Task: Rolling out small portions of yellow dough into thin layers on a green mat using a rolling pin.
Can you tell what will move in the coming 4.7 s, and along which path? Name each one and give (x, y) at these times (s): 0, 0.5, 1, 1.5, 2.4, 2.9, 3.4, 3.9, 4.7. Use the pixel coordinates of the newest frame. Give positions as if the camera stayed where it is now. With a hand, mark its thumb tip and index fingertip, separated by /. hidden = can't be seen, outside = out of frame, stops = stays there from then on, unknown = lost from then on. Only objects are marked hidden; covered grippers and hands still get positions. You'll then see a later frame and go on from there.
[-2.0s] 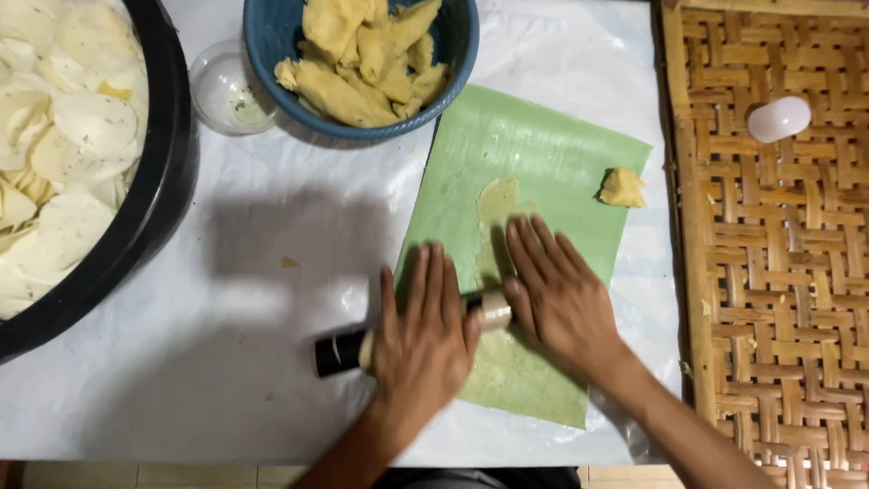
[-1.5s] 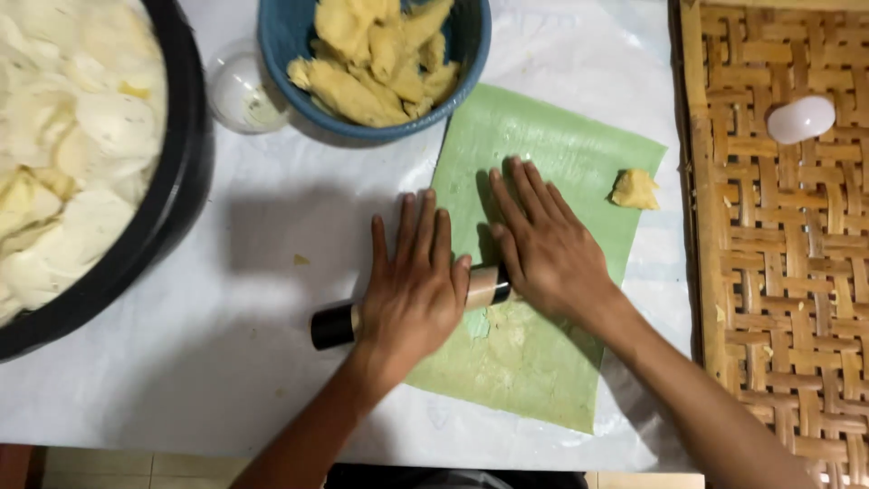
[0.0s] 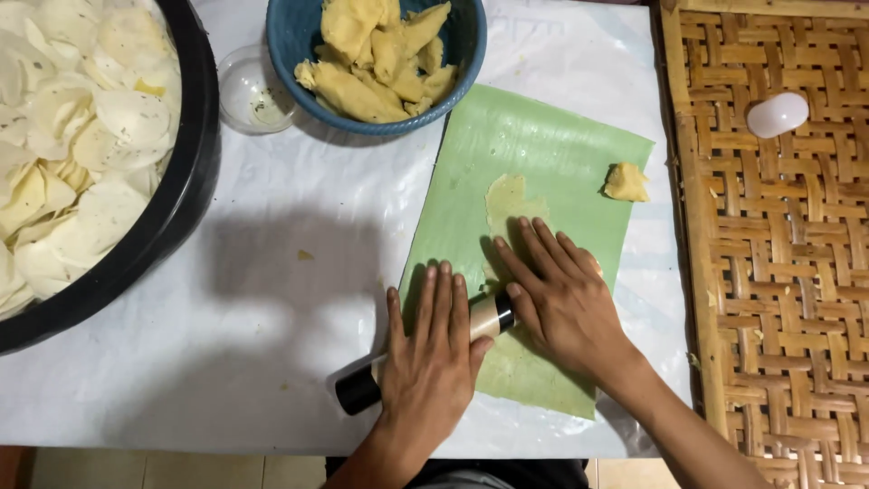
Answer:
black-striped rolling pin: (464, 329) (447, 281) (378, 285) (376, 281) (373, 277) (375, 278) (461, 317) (471, 341) (464, 330)
small yellow dough lump: (626, 183) (627, 178) (628, 174) (627, 160) (631, 198) stops
left hand: (494, 329)/(458, 267) (457, 305)/(437, 259) (395, 301)/(367, 267) (393, 295)/(364, 263) (390, 294)/(360, 261) (389, 293)/(361, 262) (470, 348)/(447, 295) (497, 356)/(464, 306) (466, 366)/(445, 319)
right hand: (504, 282)/(491, 232) (588, 134)/(569, 109) (642, 196)/(654, 170) (629, 178)/(636, 186) (589, 259)/(582, 247) (493, 322)/(497, 305) (569, 349)/(549, 321) (520, 301)/(509, 254) (468, 272)/(454, 215)

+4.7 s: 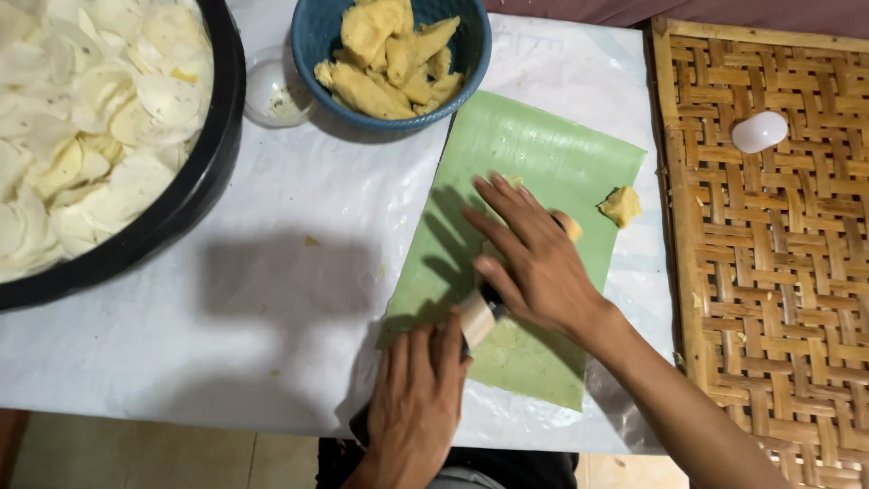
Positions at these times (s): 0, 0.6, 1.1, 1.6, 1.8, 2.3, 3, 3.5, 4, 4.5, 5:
black-striped rolling pin: (470, 321) (464, 297) (452, 280) (476, 309) (488, 323) (483, 293) (485, 297) (478, 258) (479, 268) (463, 197) (462, 186)
left hand: (468, 359)/(451, 311) (470, 284)/(438, 236) (462, 260)/(423, 207) (466, 318)/(479, 285) (496, 338)/(486, 281) (504, 290)/(484, 235) (515, 296)/(489, 236) (515, 212)/(486, 151) (512, 280)/(487, 224) (494, 198)/(481, 157) (468, 214)/(445, 169)
right hand: (477, 262)/(465, 210) (488, 242)/(476, 195) (469, 205)/(473, 156) (539, 280)/(553, 222) (534, 326)/(551, 275) (515, 289)/(529, 233) (525, 277)/(546, 222) (532, 185)/(556, 136) (531, 288)/(547, 238) (514, 140)/(531, 101) (589, 172)/(590, 146)

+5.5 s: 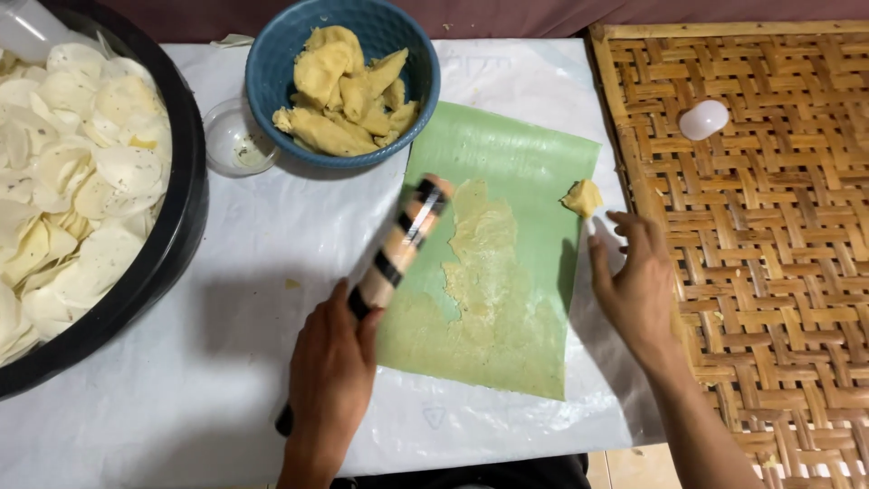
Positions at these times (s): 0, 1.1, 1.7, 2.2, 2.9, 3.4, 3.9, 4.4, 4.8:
black-striped rolling pin: (371, 295) (362, 322) (365, 321) (368, 321) (367, 321) (370, 322) (372, 318) (370, 318) (368, 324)
small yellow dough lump: (582, 198) (593, 192) (591, 243) (591, 243) (594, 234) (593, 243) (586, 246) stops
left hand: (377, 314)/(346, 282) (367, 338)/(348, 313) stops
right hand: (597, 240)/(610, 218) (597, 231)/(603, 195) (478, 288)/(474, 275) (463, 312)/(464, 281) (608, 235)/(622, 235) (611, 241)/(608, 225) (488, 263)/(487, 258) (460, 299)/(452, 272) (461, 304)/(463, 282)

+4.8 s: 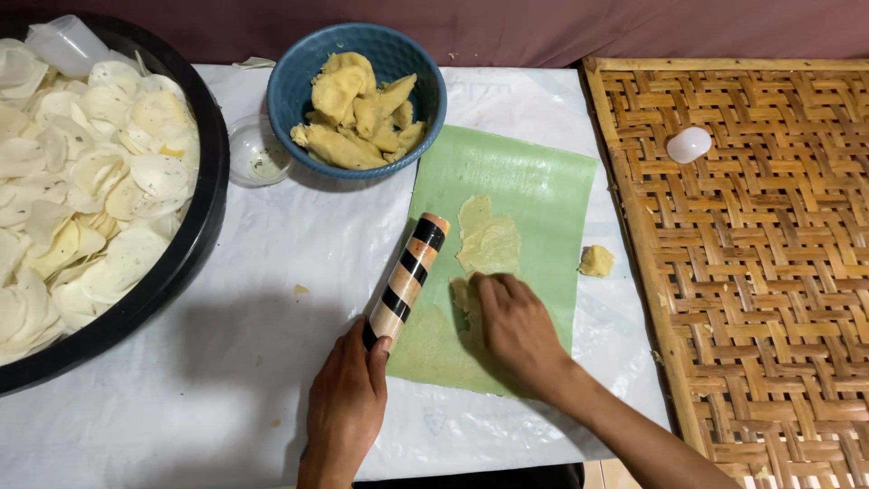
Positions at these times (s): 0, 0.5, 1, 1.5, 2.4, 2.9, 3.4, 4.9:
black-striped rolling pin: (380, 330) (443, 317) (432, 291) (448, 318) (421, 254) (456, 317) (453, 306) (444, 271)
left hand: (383, 343)/(364, 319) (458, 339)/(438, 293) (448, 278)/(417, 241) (478, 342)/(443, 285) (439, 268)/(413, 224) (465, 329)/(456, 287) (472, 307)/(441, 255) (475, 310)/(452, 257)
right hand: (472, 311)/(473, 290) (556, 259)/(555, 238) (483, 246)/(476, 212) (504, 307)/(511, 255) (464, 179)/(477, 139) (510, 310)/(513, 266) (498, 290)/(500, 246) (485, 226)/(494, 180)

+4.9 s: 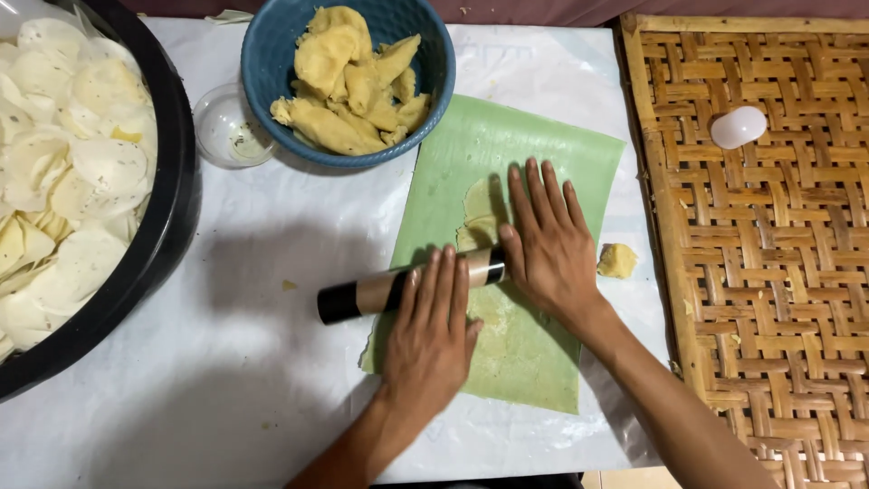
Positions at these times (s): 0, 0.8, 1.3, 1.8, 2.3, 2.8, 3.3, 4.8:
black-striped rolling pin: (452, 274) (451, 248) (451, 217) (453, 223) (454, 278) (446, 241) (430, 205) (364, 313)
small yellow dough lump: (616, 259) (616, 259) (616, 259) (616, 259) (616, 259) (616, 259) (616, 259) (646, 244)
left hand: (485, 318)/(462, 261) (489, 283)/(460, 219) (489, 237)/(464, 178) (462, 249)/(451, 194) (464, 290)/(454, 258) (468, 245)/(439, 201) (455, 230)/(419, 172) (385, 355)/(363, 341)
right hand: (501, 226)/(514, 171) (509, 234)/(523, 178) (506, 178)/(509, 131) (484, 146)/(495, 126) (509, 283)/(510, 238) (486, 206)/(487, 153) (474, 126)/(490, 72) (634, 239)/(640, 227)

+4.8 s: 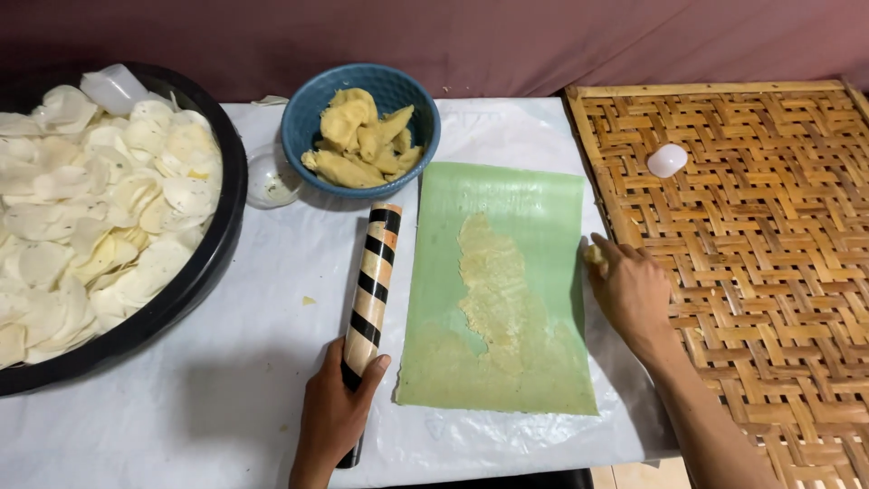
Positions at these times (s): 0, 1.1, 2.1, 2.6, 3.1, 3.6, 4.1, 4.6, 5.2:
black-striped rolling pin: (365, 326) (360, 327) (344, 353) (311, 329) (353, 330) (359, 321) (400, 329) (429, 341) (439, 340)
green mat: (498, 284) (498, 284) (490, 280) (477, 271) (487, 275) stops
small yellow dough lump: (595, 257) (596, 262) (598, 295) stops
thin rolled dough sheet: (496, 297) (496, 297) (485, 289) (474, 279) (485, 281) stops
left hand: (385, 358)/(365, 353) (379, 358)/(362, 355) (378, 378)/(373, 365) (361, 352)/(345, 344) (390, 364)/(368, 365) (386, 365)/(352, 355) (414, 359)/(388, 345) (421, 357)/(420, 325) (444, 352)/(417, 305)
right hand: (588, 257)/(593, 248) (604, 265)/(611, 263) (622, 306)/(614, 299) (546, 315)/(539, 296) (451, 340)/(439, 320) (470, 362)/(439, 327) (456, 364)/(435, 333) (477, 350)/(465, 312) (471, 346)/(474, 295)

